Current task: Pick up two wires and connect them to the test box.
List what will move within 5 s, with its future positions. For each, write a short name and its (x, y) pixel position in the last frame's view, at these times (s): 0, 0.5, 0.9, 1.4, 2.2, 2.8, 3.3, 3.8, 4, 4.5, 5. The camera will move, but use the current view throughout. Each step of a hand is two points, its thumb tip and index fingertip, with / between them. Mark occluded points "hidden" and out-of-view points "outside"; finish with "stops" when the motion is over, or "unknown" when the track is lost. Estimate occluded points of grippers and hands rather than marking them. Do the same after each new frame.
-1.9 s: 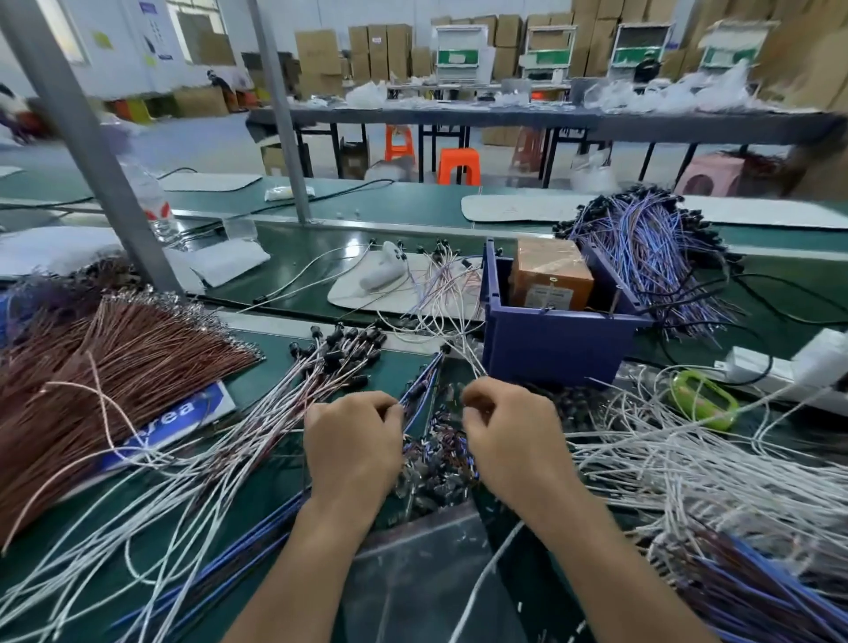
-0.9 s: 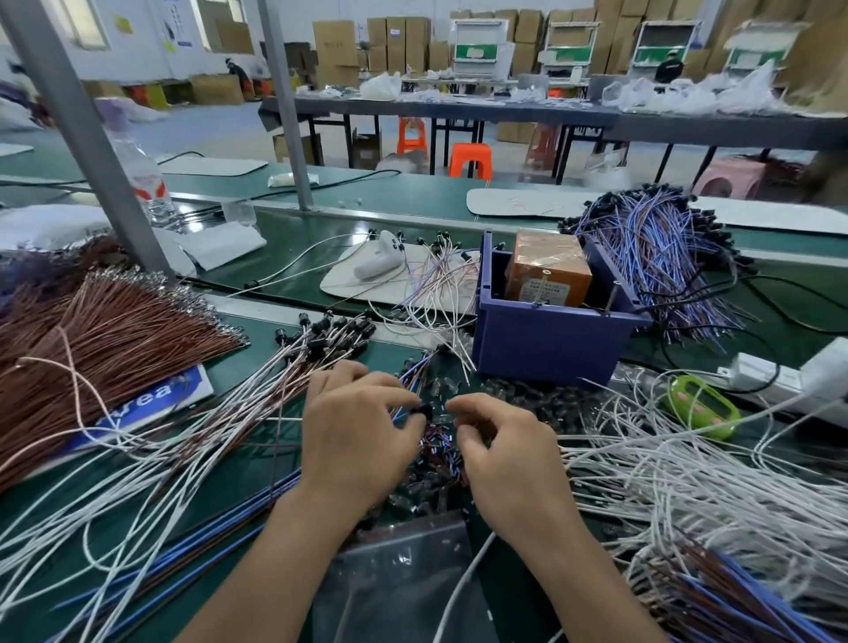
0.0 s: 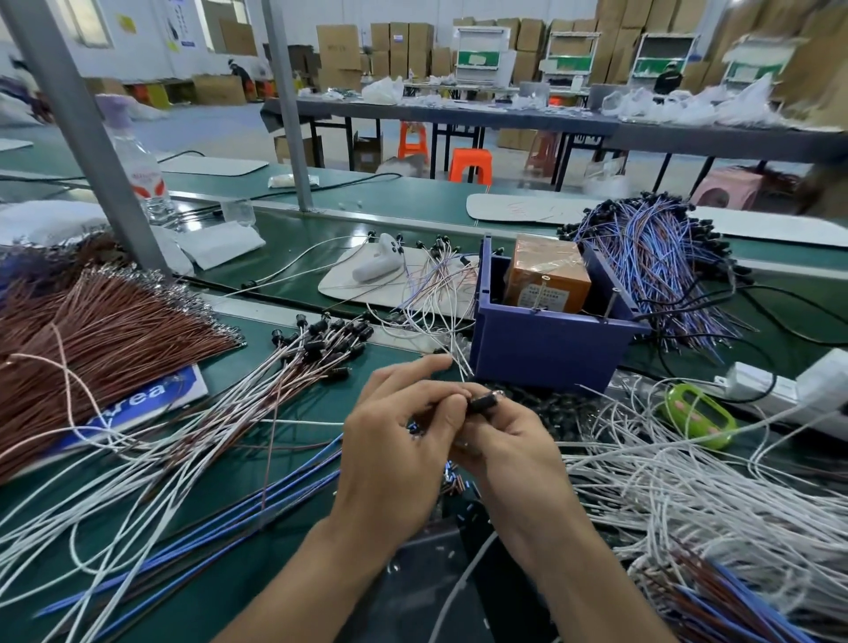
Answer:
blue and brown wire pair with black bulb socket: (329, 451) (520, 449) (526, 471) (512, 474) (555, 561) (533, 556) (492, 537) (488, 529) (484, 539) (525, 478) (529, 488)
left hand: (457, 398)/(471, 384) (484, 459)/(502, 449) (471, 423)/(485, 423) (489, 439)/(485, 422) (455, 431)/(458, 424) (457, 400)/(456, 388) (510, 409)/(510, 406) (497, 398)/(501, 389) (478, 391)/(486, 388) (507, 332)/(516, 331) (521, 346)/(533, 345)
right hand: (443, 418)/(423, 402) (599, 391)/(609, 377) (535, 398)/(520, 389) (469, 436)/(469, 445) (472, 451)/(477, 465) (500, 405)/(496, 413) (497, 392)/(495, 391) (501, 395)/(500, 398) (462, 428)/(482, 414) (594, 367)/(607, 366) (601, 368)/(597, 376)

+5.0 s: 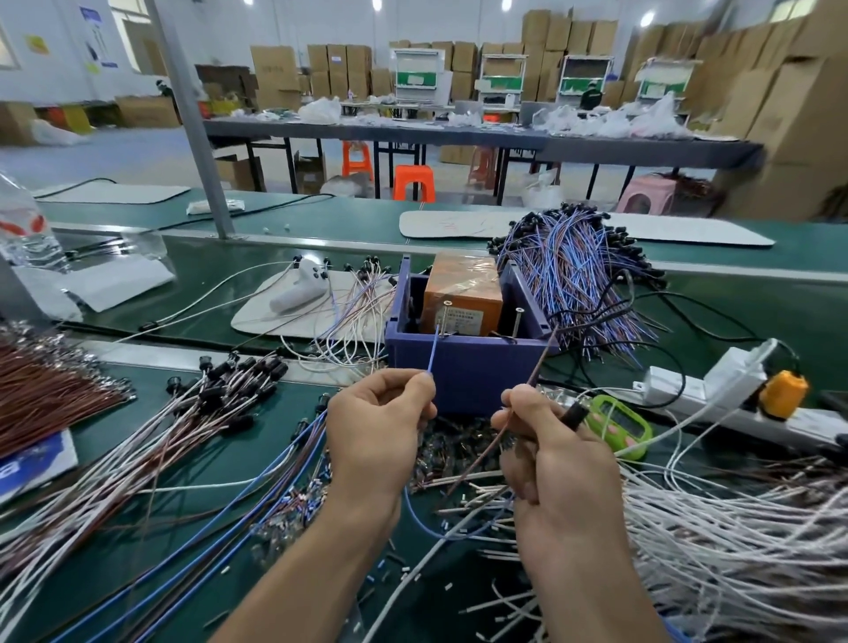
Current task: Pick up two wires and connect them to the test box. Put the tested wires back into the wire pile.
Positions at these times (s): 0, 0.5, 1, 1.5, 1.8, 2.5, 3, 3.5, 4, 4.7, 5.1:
blue and brown wire pair with black bulb socket: (441, 534) (442, 535) (442, 534) (442, 534) (427, 548) outside outside hidden hidden hidden hidden
blue and brown wire pair with black bulb socket: hidden hidden hidden hidden hidden hidden hidden hidden hidden (293, 408) (335, 422)
left hand: (430, 375)/(438, 375) (433, 375)/(442, 372) (432, 373)/(439, 369) (427, 374)/(436, 369) (457, 381)/(471, 376) (613, 572)/(620, 597) outside/(710, 638) (569, 568)/(585, 542) (298, 440)/(287, 406) (268, 413)/(273, 403) (313, 427)/(326, 420)
right hand: (509, 393)/(505, 402) (495, 398)/(497, 412) (492, 401)/(485, 412) (500, 400)/(499, 411) (441, 420)/(442, 433) outside outside (801, 515)/(844, 593) (353, 457)/(346, 475) (344, 469)/(332, 478) (339, 432)/(342, 405)

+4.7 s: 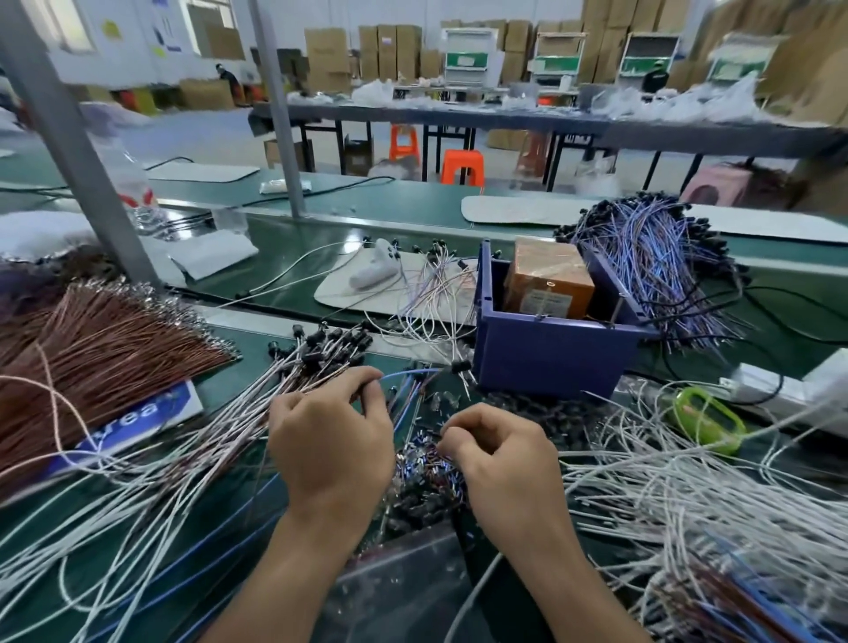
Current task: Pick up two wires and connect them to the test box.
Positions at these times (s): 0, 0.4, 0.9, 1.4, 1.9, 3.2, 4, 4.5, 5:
blue and brown wire pair with black bulb socket: (395, 375) (446, 389) (516, 457) (544, 570) (577, 562) (503, 569) (557, 451) (549, 462) (553, 478)
left hand: (373, 378)/(377, 369) (427, 392)/(439, 386) (482, 455)/(491, 446) (481, 469)/(488, 457) (439, 416)/(427, 422) (481, 411)/(486, 406) (525, 346)/(544, 359) (533, 358)/(551, 369) (537, 359)/(554, 373)
right hand: (445, 434)/(437, 441) (458, 397)/(445, 376) (617, 369)/(568, 374) (462, 480)/(451, 482) (509, 446)/(509, 483) (477, 430)/(485, 442) (616, 374)/(611, 380) (624, 388)/(623, 394) (609, 384)/(609, 391)

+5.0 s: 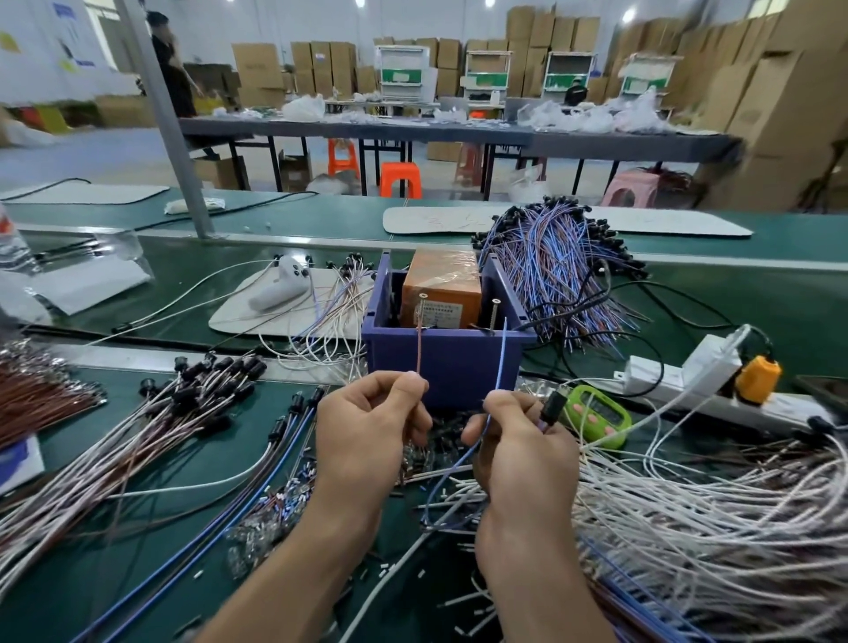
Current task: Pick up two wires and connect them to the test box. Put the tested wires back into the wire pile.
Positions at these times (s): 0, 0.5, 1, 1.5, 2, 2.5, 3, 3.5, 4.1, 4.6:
blue and brown wire pair with black bulb socket: (432, 501) (442, 496) (426, 558) (559, 612) outside outside hidden hidden hidden hidden
white and brown wire pair with black bulb socket: hidden hidden hidden hidden hidden hidden hidden hidden (161, 492) (389, 436)
left hand: (418, 374)/(431, 388) (414, 376)/(429, 392) (432, 400)/(435, 408) (432, 443)/(433, 470) outside (648, 581)/outside (311, 436)/(312, 452) (274, 440)/(263, 449) (339, 453)/(338, 423) (311, 435)/(307, 425)
right hand: (489, 394)/(480, 402) (501, 389)/(497, 393) (418, 415)/(422, 437) (653, 371)/(589, 492) outside outside (343, 470)/(370, 496) (322, 493)/(355, 518) (343, 434)/(318, 431) (544, 370)/(529, 391)

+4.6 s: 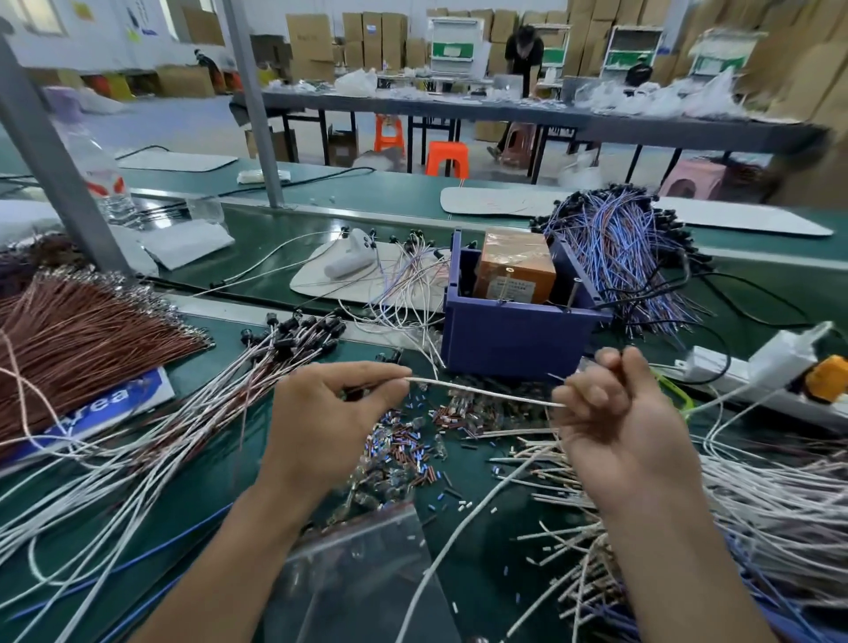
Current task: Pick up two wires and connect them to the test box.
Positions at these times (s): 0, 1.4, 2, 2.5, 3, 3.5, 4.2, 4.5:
white and brown wire pair with black bulb socket: (477, 391) (497, 383) (483, 598) (563, 472) (519, 501) (490, 508) (504, 484) (513, 498)
left hand: (408, 384)/(410, 374) (376, 381)/(365, 369) (428, 406)/(424, 384) (500, 485)/(511, 413) (466, 435)/(457, 406) (462, 422)/(470, 413) (463, 325)/(471, 322) (427, 320)/(454, 339)
right hand: (623, 345)/(610, 362) (525, 375)/(519, 386) (435, 425)/(431, 446) (589, 348)/(582, 351) (539, 371)/(525, 370) (522, 372)/(503, 375) (543, 341)/(522, 350) (559, 353)/(536, 357)

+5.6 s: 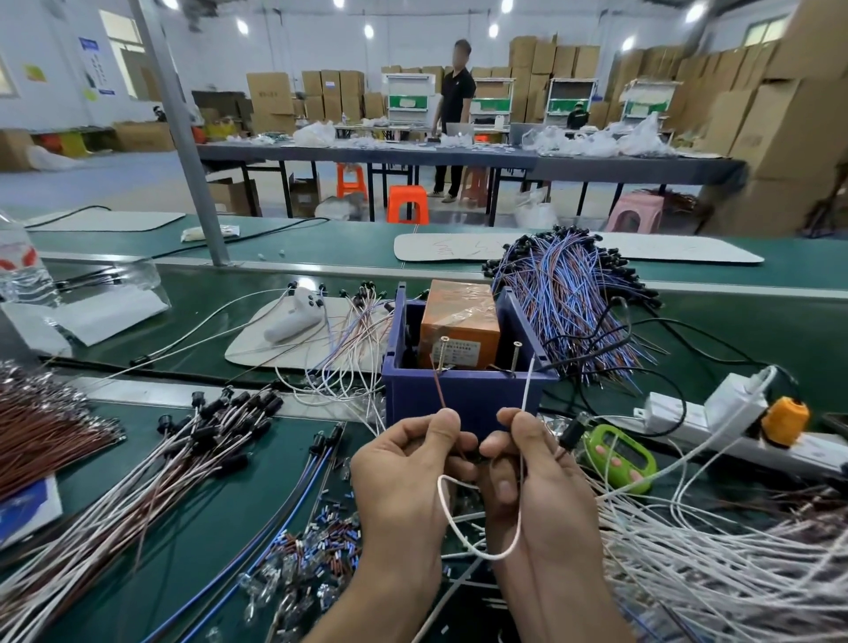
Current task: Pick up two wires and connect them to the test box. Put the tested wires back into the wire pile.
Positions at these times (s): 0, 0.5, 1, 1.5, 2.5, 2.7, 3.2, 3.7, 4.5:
white and brown wire pair with black bulb socket: (477, 552) (472, 546) (475, 546) (482, 542) outside outside (683, 482) (714, 521) hidden
left hand: (453, 411)/(460, 425) (459, 412)/(459, 419) (461, 416)/(466, 423) (462, 419)/(467, 434) (535, 486)/(545, 458) (571, 504)/(577, 501) (493, 459)/(498, 469) (609, 535)/(585, 480) (654, 534)/(653, 519)
right hand: (514, 409)/(494, 412) (515, 412)/(495, 415) (515, 416)/(496, 417) (508, 417)/(490, 418) (520, 457)/(535, 499) (587, 476)/(583, 499) outside outside (737, 535)/(709, 529)

